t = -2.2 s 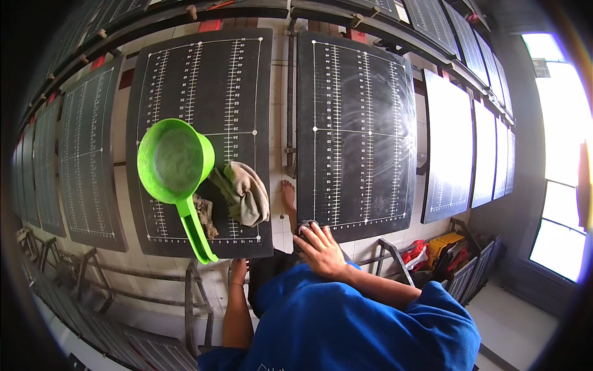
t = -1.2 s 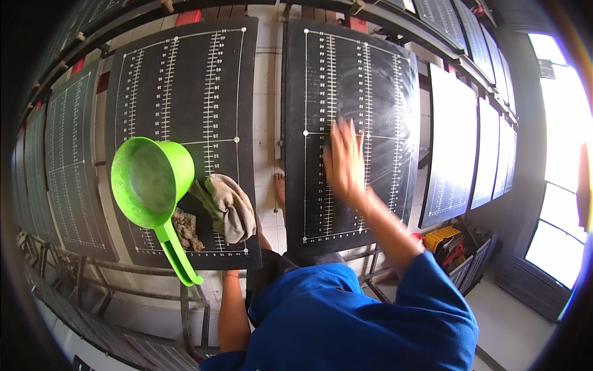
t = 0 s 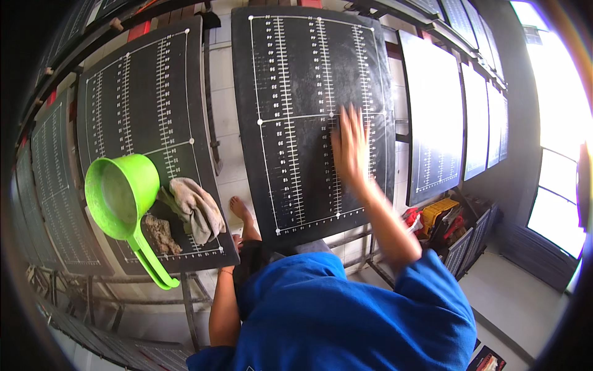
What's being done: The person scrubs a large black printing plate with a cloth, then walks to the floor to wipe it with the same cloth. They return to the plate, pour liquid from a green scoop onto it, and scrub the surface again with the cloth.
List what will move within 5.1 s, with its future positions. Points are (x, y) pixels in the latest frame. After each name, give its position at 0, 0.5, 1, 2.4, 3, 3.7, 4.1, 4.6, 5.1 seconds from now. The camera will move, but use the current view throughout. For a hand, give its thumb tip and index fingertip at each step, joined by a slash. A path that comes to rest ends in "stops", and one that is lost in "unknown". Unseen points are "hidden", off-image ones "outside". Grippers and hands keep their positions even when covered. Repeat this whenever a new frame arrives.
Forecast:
small dark cloth: (337, 139) (350, 28) (371, 189) (377, 141) (250, 153) (290, 12) (383, 67) (376, 241) (275, 265)
left hand: (235, 238)/(238, 238) (230, 246)/(233, 246) (219, 245)/(224, 246) (212, 257)/(216, 257) (220, 263)/(226, 264) (223, 279)/(227, 279) (194, 264)/(199, 265) (163, 258)/(168, 259) (167, 246)/(173, 247)
right hand: (335, 134)/(343, 110) (343, 25)/(354, 12) (366, 186)/(381, 169) (381, 133)/(392, 123) (247, 178)/(238, 155) (287, 8)/outside (383, 68)/(386, 66) (386, 234)/(387, 231) (286, 261)/(285, 251)

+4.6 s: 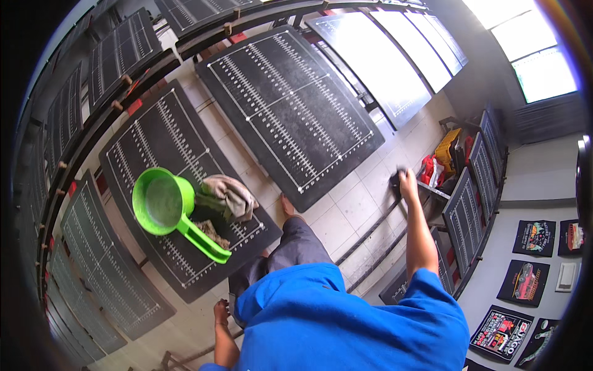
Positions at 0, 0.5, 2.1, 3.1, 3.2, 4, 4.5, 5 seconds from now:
small dark cloth: (396, 183) (318, 233) (373, 120) (355, 85) (354, 83) (229, 123) (259, 75) (283, 50)
left hand: (222, 297)/(227, 299) (221, 284)/(227, 284) (260, 297)/(259, 295) (256, 307)/(259, 306) (255, 307)/(258, 306) (260, 302)/(267, 303) (265, 305)/(271, 307) (262, 309)/(265, 307)
right hand: (399, 171)/(399, 170) (324, 227)/(318, 217) (363, 117)/(371, 111) (348, 78)/(346, 77) (337, 74)/(334, 74) (243, 96)/(232, 94) (257, 77)/(257, 62) (285, 44)/(291, 40)

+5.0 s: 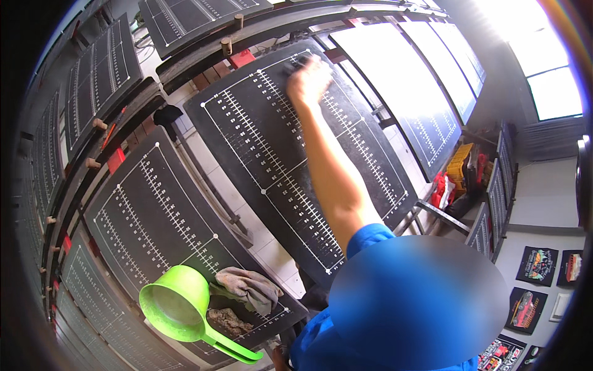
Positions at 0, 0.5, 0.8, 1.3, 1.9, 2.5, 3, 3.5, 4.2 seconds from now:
small dark cloth: (301, 69) (252, 214) (351, 319) (394, 295) (378, 243) (387, 217) stops
left hand: (275, 342)/(278, 340) (249, 334)/(251, 332) (224, 326)/(228, 327) (242, 310)/(242, 308) (307, 284)/(304, 283) (351, 262)/(346, 262) (375, 247)/(370, 246) (403, 223)/(398, 223) (431, 196)/(427, 199)
right hand: (307, 67)/(314, 61) (263, 224)/(250, 210) (352, 320)/(349, 310) (402, 305)/(404, 298) (383, 258)/(386, 248) (404, 262)/(403, 257) (399, 268)/(395, 265) (416, 245)/(412, 243) (431, 233)/(427, 232)

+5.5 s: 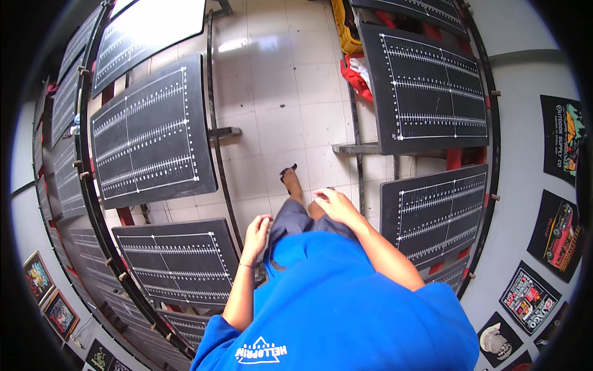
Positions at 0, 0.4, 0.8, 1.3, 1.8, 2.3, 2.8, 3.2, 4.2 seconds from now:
left hand: (266, 219)/(271, 216) (246, 198)/(251, 197) (244, 158)/(249, 157) (239, 153)/(246, 152) (235, 139)/(241, 137) (237, 135)/(242, 134) (240, 115)/(244, 116) (249, 66)/(252, 70) (223, 31)/(229, 32)
right hand: (318, 198)/(317, 191) (309, 183)/(309, 177) (324, 141)/(324, 136) (303, 121)/(304, 116) (324, 126)/(326, 123) (325, 117)/(325, 116) (293, 110)/(294, 109) (317, 78)/(320, 79) (308, 53)/(310, 55)

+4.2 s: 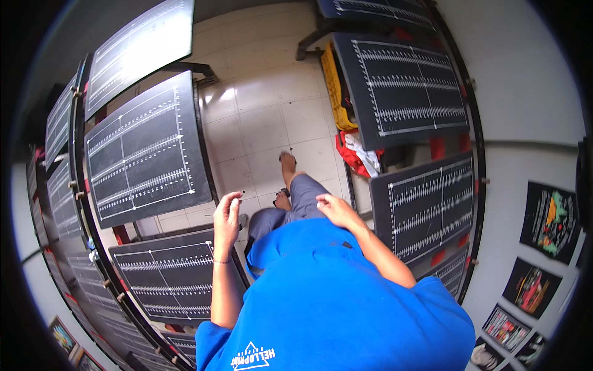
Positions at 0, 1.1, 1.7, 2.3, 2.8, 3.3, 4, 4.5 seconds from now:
left hand: (236, 200)/(241, 195) (238, 223)/(243, 221) (245, 215)/(248, 212) (243, 216)/(247, 216) (237, 152)/(242, 153) (220, 138)/(225, 137) (219, 133)/(221, 137) (218, 120)/(221, 125)
right hand: (320, 205)/(320, 198) (306, 167)/(305, 163) (298, 127)/(297, 124) (313, 147)/(312, 143) (305, 146)/(307, 144) (288, 108)/(290, 106) (293, 52)/(290, 55) (301, 55)/(297, 58)

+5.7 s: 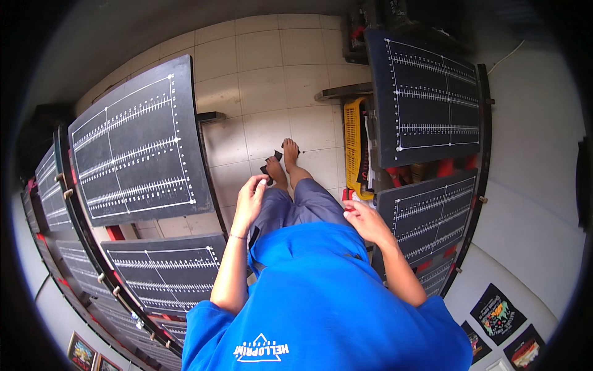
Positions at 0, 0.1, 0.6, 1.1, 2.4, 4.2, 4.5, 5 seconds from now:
left hand: (264, 182)/(267, 178) (268, 173)/(271, 170) (244, 181)/(246, 174) (216, 198)/(223, 192) (206, 193)/(212, 189) (146, 153)/(153, 149) (153, 159)/(160, 154) (161, 108)/(169, 104)
right hand: (346, 214)/(347, 203) (345, 211)/(347, 199) (351, 200)/(353, 191) (335, 152)/(338, 142) (324, 147)/(325, 139) (304, 90)/(308, 90) (306, 68)/(309, 68) (308, 46)/(310, 45)

